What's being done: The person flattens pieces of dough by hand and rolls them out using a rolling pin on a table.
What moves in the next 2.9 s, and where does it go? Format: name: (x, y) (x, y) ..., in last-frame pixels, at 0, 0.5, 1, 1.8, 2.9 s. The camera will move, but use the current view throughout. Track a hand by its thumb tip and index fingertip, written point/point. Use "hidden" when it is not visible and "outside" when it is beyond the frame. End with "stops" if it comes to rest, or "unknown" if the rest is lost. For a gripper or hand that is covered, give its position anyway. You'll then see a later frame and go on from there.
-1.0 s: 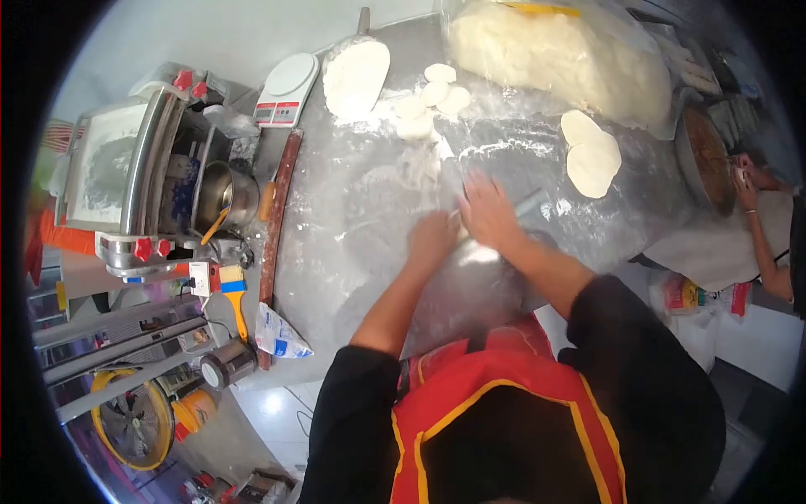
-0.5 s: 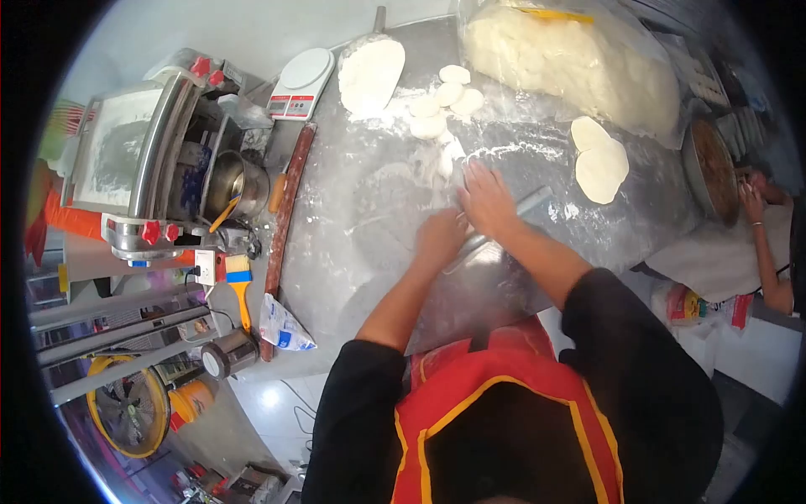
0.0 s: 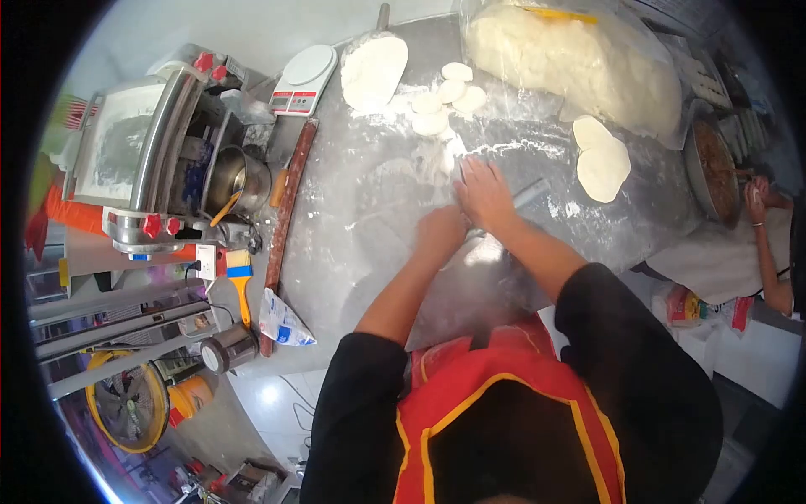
metal rolling pin: (492, 222) (498, 227) (522, 269) (525, 271) (507, 269)
flat round dough wrapper: (515, 202) (559, 185) (598, 170) stops
small dough disc: (429, 122) (429, 122) (429, 122) (488, 176) (478, 248)
left hand: (464, 223)/(456, 221) (459, 233)/(450, 228) (520, 133)/(509, 124) (486, 188)/(490, 167) (467, 253)/(463, 228)
right hand: (460, 194)/(469, 169) (464, 212)/(473, 182) (508, 290)/(508, 261) (510, 291)/(509, 262) (523, 274)/(518, 256)

